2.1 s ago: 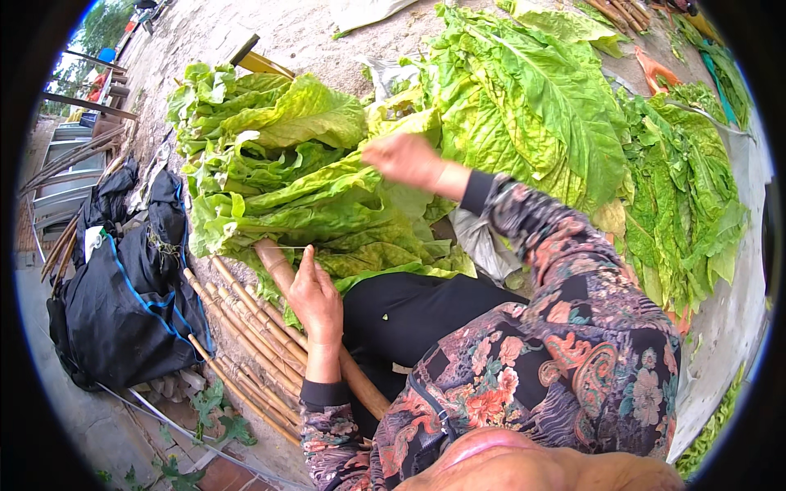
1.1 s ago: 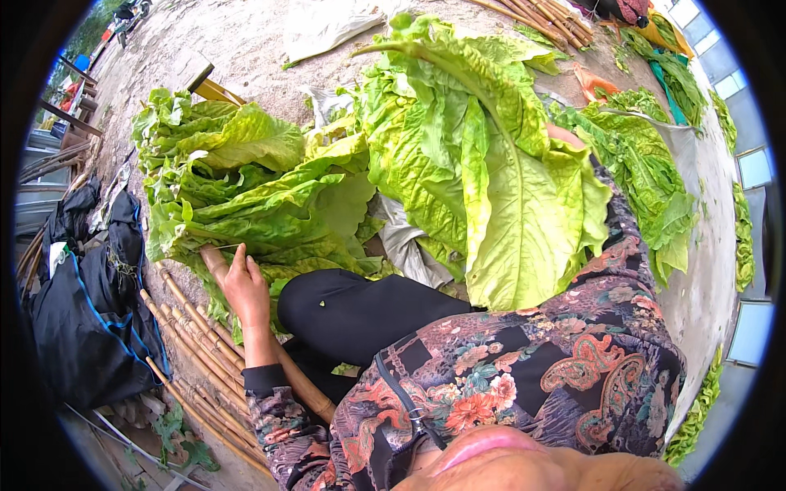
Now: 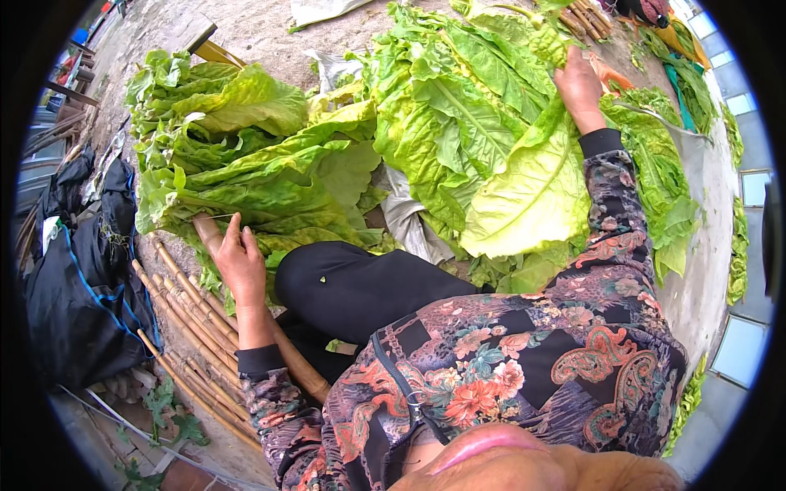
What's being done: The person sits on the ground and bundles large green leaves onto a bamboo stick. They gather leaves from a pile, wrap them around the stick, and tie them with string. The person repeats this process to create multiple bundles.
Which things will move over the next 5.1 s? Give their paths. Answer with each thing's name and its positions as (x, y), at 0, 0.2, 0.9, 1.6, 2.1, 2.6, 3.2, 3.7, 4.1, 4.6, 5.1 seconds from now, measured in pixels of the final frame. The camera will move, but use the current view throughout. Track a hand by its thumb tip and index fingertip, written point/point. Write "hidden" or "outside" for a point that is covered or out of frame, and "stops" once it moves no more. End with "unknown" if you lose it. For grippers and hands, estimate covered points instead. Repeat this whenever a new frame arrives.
thin white string: (221, 216) (224, 213) (220, 214) (219, 219) (216, 236) (214, 255) hidden hidden hidden hidden hidden
bunch of yellow-green leaves: (534, 166) (500, 150) (510, 156) (422, 176) (244, 232) (273, 226) (232, 241) (235, 202) (258, 204) (265, 197) (265, 197)
bunch of smooth green leaves: hidden hidden hidden hidden hidden hidden hidden hidden (470, 158) (470, 158) (508, 158)
left hand: (244, 232)/(235, 217) (246, 228)/(237, 211) (244, 229)/(235, 215) (248, 229)/(234, 218) (233, 236)/(206, 211) (248, 268)/(240, 257) (173, 293)/(175, 288) (196, 249)/(204, 245) (223, 262)/(226, 259) (226, 277)/(233, 272) (230, 270)/(233, 265)
right hand: (555, 68)/(558, 58) (448, 108)/(460, 89) (490, 98)/(491, 85) (367, 116)/(360, 95) (256, 261)/(246, 226) (265, 206)/(254, 188) (238, 241)/(212, 254) (228, 243)/(211, 226) (231, 241)/(240, 197) (445, 85)/(460, 81) (521, 84)/(512, 85)

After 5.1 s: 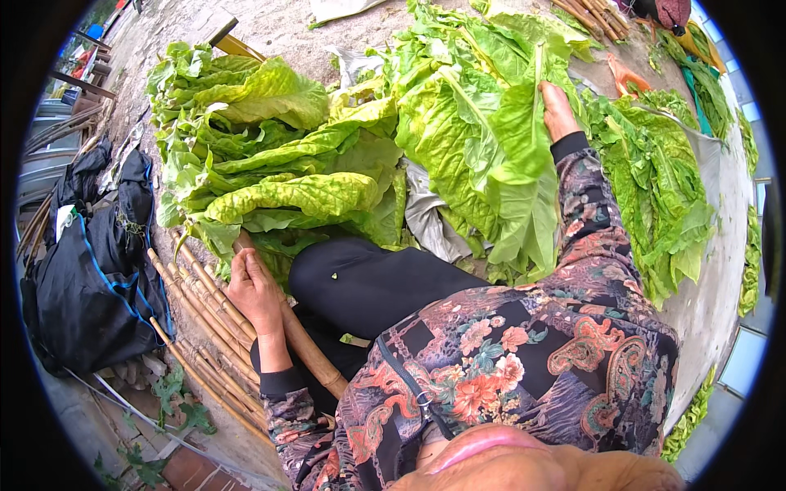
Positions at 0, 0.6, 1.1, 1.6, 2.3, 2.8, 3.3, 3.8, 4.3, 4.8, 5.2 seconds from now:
thick bamboo stick strung with leaves: (246, 248) (246, 248) (246, 248) (246, 248) (242, 249) (221, 264) (237, 244) (300, 247) (354, 222) (367, 222) (388, 238)
thin white string: hidden (246, 263) (250, 304) hidden hidden hidden hidden hidden hidden hidden hidden
bunch of smooth green leaves: (526, 153) (439, 177) (347, 240) (332, 234) (347, 207) stops
orange and white sack with leaf pile: (651, 190) (651, 190) (651, 190) (651, 190) (651, 190) (651, 190) (651, 190) (651, 190) (658, 241) (645, 228) (633, 247)
left hand: (248, 254)/(251, 250) (255, 272)/(257, 268) (259, 328)/(262, 325) (200, 268)/(199, 260) (284, 288)/(246, 279) (296, 340)/(258, 335) (307, 341)/(273, 325) (357, 320)/(323, 305) (403, 317)/(366, 307) (408, 312)/(376, 303) (424, 333)/(396, 322)
right hand: (539, 81)/(529, 82) (416, 167)/(409, 156) (275, 275)/(268, 267) (261, 255)/(256, 253) (494, 171)/(520, 138) (504, 290)/(517, 285) (515, 305)/(524, 305) (563, 316)/(566, 323) (575, 261)/(585, 249) (599, 237)/(598, 236) (567, 285)/(562, 283)

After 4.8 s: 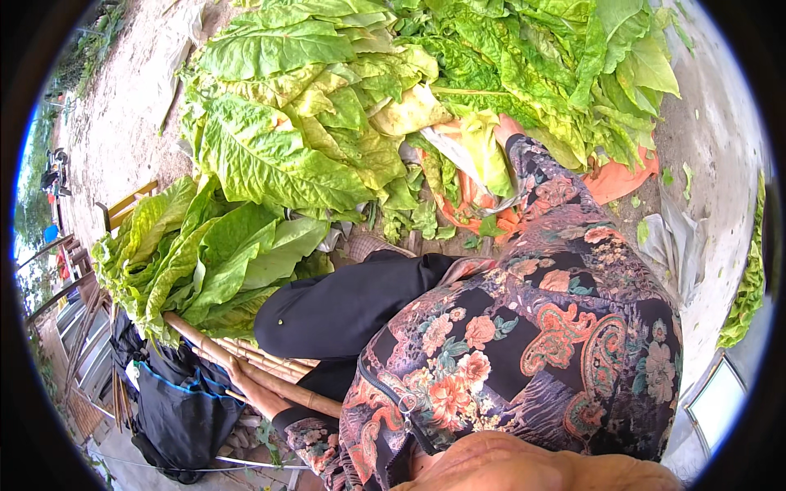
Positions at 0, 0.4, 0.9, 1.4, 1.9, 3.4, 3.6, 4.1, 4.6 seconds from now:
thick bamboo stick strung with leaves: (181, 327) (182, 335) (188, 335) (184, 327) (194, 350) (200, 333) stops
orange and white sack with leaf pile: (540, 80) (524, 123) (512, 129) stops
bunch of green leaves: (614, 43) (614, 43) (616, 119) (596, 82) (543, 66) (188, 271) (201, 251) stops
bunch of crinkled green leaves: hidden hidden hidden hidden hidden hidden hidden (507, 149) (535, 147)
left hand: (230, 357)/(228, 352) (236, 369)/(236, 362) (237, 365)/(236, 358) (233, 357)/(234, 352) (243, 373)/(243, 369) (197, 351)/(200, 346) (228, 345)/(230, 342) stops
right hand: (496, 125)/(498, 122) (457, 219)/(460, 214) (597, 165)/(582, 139) (574, 39)/(584, 42) (531, 54)/(538, 53) (185, 322)/(178, 324) (184, 327)/(170, 318) (520, 75)/(529, 65) (563, 119)/(559, 109)

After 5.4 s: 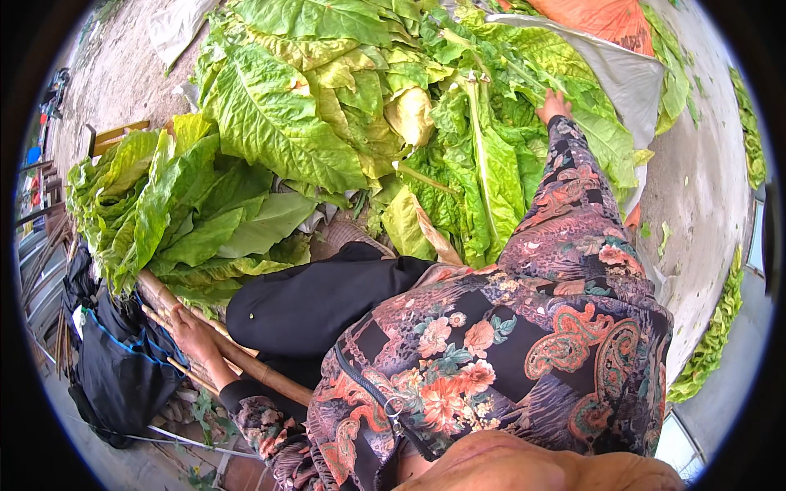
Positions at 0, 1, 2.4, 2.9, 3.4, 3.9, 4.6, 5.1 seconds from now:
thin white string: hidden hidden (165, 355) hidden hidden hidden hidden (147, 305)
bunch of crinkled green leaves: (494, 166) (511, 173) (258, 241) (235, 260) (240, 247) stops
bunch of long green leaves: hidden hidden hidden hidden hidden (491, 175) (505, 179) (267, 239)
left hand: (180, 310)/(180, 305) (182, 312)/(180, 305) (193, 374)/(195, 369) (175, 318)/(179, 316) (171, 307)/(168, 299) (169, 295)/(165, 287) (171, 293)/(165, 286) (162, 303)/(161, 288)
right hand: (542, 109)/(549, 91) (487, 128)/(494, 122) (200, 289)/(199, 261) (182, 305)/(186, 300) (171, 289)/(163, 283) (474, 122)/(486, 116) (507, 104)/(505, 93) (178, 273)/(170, 271)

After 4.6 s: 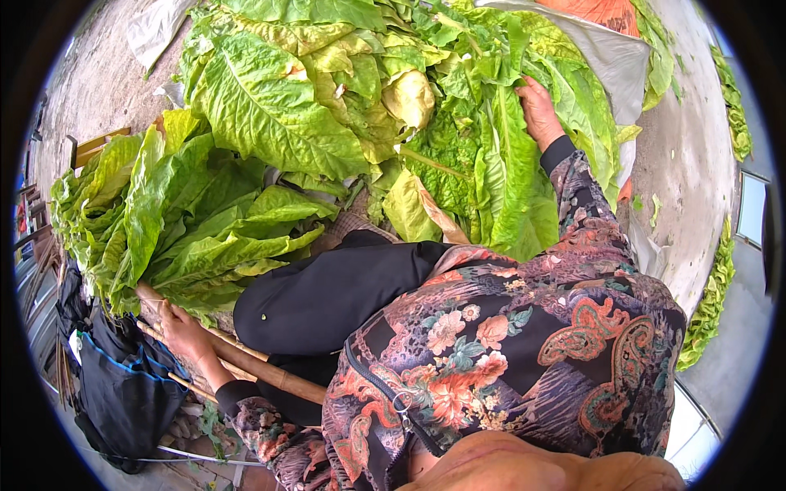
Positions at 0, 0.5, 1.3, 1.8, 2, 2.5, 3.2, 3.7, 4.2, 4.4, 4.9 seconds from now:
thin white string: hidden (146, 321) hidden hidden hidden hidden hidden hidden (181, 350) (178, 342) (170, 321)
bunch of long green leaves: (510, 160) (267, 242) (196, 192) (205, 236) (211, 245) stops
bunch of light green leaves: hidden hidden hidden hidden hidden (504, 188) (470, 163) (361, 160) (272, 216) (248, 269) (258, 247)
left hand: (171, 305)/(164, 298) (163, 317)/(160, 300) (141, 343)/(141, 337) (176, 338)/(180, 333) (173, 343)/(175, 334) (176, 311)/(175, 305) (179, 315)/(175, 309) (190, 344)/(186, 336) (201, 368)/(204, 363) (203, 347)/(207, 343) (174, 351)/(174, 343)
right hand: (516, 84)/(512, 74) (181, 280)/(170, 278) (158, 309)/(154, 312) (163, 303)/(146, 278) (285, 182)/(284, 173) (491, 128)/(501, 127) (449, 123)/(464, 113) (313, 201)/(291, 183) (207, 310)/(204, 308) (197, 323)/(197, 322) (179, 297)/(179, 293)

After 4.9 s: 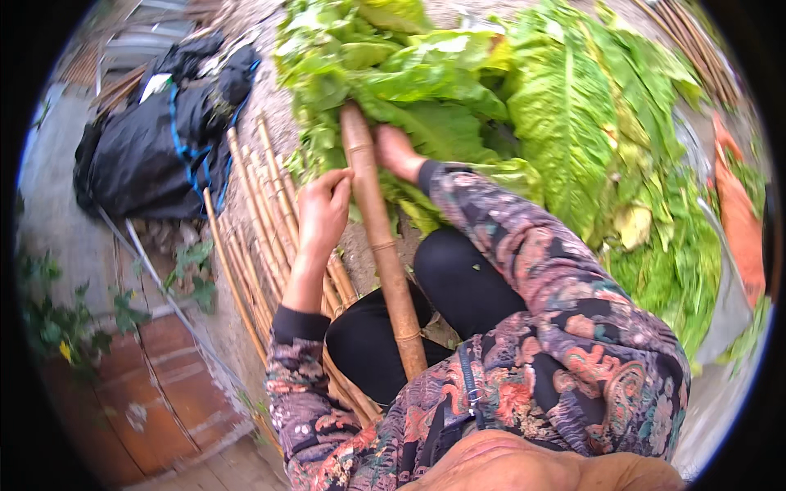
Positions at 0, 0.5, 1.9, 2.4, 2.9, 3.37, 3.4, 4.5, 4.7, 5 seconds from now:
thin white string: (382, 148) (404, 125) hidden hidden hidden hidden hidden (367, 216) (364, 211) (362, 222)
bunch of light green leaves: (448, 184) (499, 200) (499, 200) (499, 200) (499, 200) (499, 200) (499, 200) hidden hidden hidden
bunch of pale green leaves: hidden (675, 300) (675, 300) (681, 295) (661, 291) (541, 252) (533, 257) (544, 174) (486, 241) (488, 177)
left hand: (349, 174)/(351, 168) (419, 153)/(418, 138) (427, 149)/(414, 134) (422, 154)/(414, 136) (405, 157)/(398, 144) (454, 201)/(435, 160) (453, 200)/(431, 167) (412, 240)/(413, 220) (411, 240)/(411, 216) (388, 248)/(381, 234)
right hand: (368, 142)/(366, 140) (668, 201)/(669, 197) (687, 252)/(688, 246) (697, 278)/(703, 282) (662, 271)/(663, 265) (521, 285)/(514, 272) (509, 294)/(498, 282) (538, 221)/(528, 214) (461, 280)/(447, 248) (449, 178)/(430, 153)

